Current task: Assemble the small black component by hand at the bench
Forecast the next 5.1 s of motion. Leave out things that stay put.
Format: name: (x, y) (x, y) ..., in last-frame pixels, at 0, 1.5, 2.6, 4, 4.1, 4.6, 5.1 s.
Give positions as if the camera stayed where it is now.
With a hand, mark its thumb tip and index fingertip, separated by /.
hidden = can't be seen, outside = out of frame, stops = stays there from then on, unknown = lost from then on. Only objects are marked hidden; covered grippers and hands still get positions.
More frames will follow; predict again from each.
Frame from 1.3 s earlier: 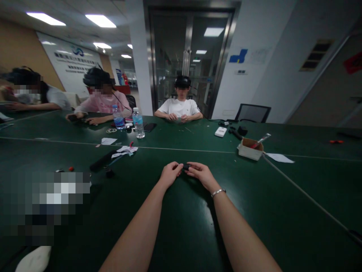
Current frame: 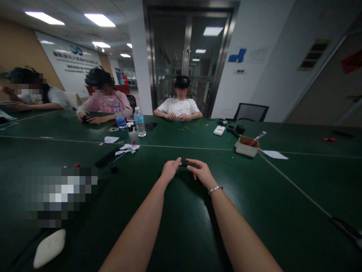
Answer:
small black component with metal tip: (184, 163) (183, 173) stops
left hand: (181, 158)/(177, 169) (180, 165)/(174, 178) (181, 170)/(182, 172) (180, 168)/(181, 167) stops
right hand: (188, 167)/(186, 160) (187, 177)/(185, 168) (189, 170)/(187, 169) stops

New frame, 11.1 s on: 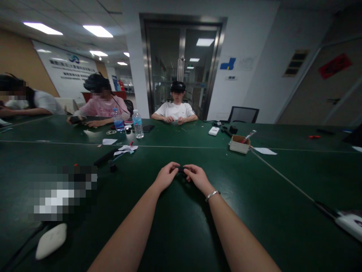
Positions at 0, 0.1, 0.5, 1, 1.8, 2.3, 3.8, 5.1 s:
right hand: (184, 170)/(183, 167) (184, 169)/(183, 168) (182, 174)/(184, 160) (185, 170)/(184, 163) (184, 173)/(186, 159) (185, 170)/(186, 161) (186, 169)/(186, 161) (182, 164)/(178, 164)

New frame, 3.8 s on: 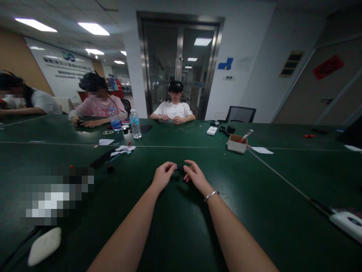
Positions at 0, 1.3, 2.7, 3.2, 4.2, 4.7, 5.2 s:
small black component with metal tip: (180, 169) (176, 166) (179, 160) stops
left hand: (175, 166)/(176, 165) (172, 164)/(172, 164) (175, 161)/(174, 159) stops
right hand: (184, 170)/(184, 161) (180, 164)/(176, 164) (181, 159)/(180, 157) (180, 161)/(179, 155) (181, 160)/(180, 155) (180, 164)/(178, 158) (180, 163)/(179, 158)

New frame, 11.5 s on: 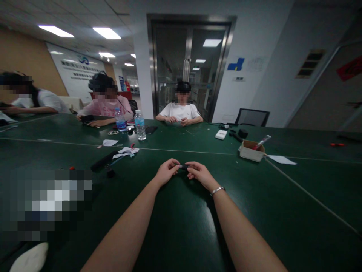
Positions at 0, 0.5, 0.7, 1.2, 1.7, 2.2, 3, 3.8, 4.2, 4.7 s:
left hand: (181, 166)/(180, 164) (181, 168)/(180, 166) (181, 168)/(180, 166) (181, 166)/(179, 168) (180, 162)/(178, 172) (180, 162)/(176, 174) (183, 168)/(181, 167) (180, 163)/(178, 170) (179, 162)/(177, 172) (182, 168)/(181, 166)

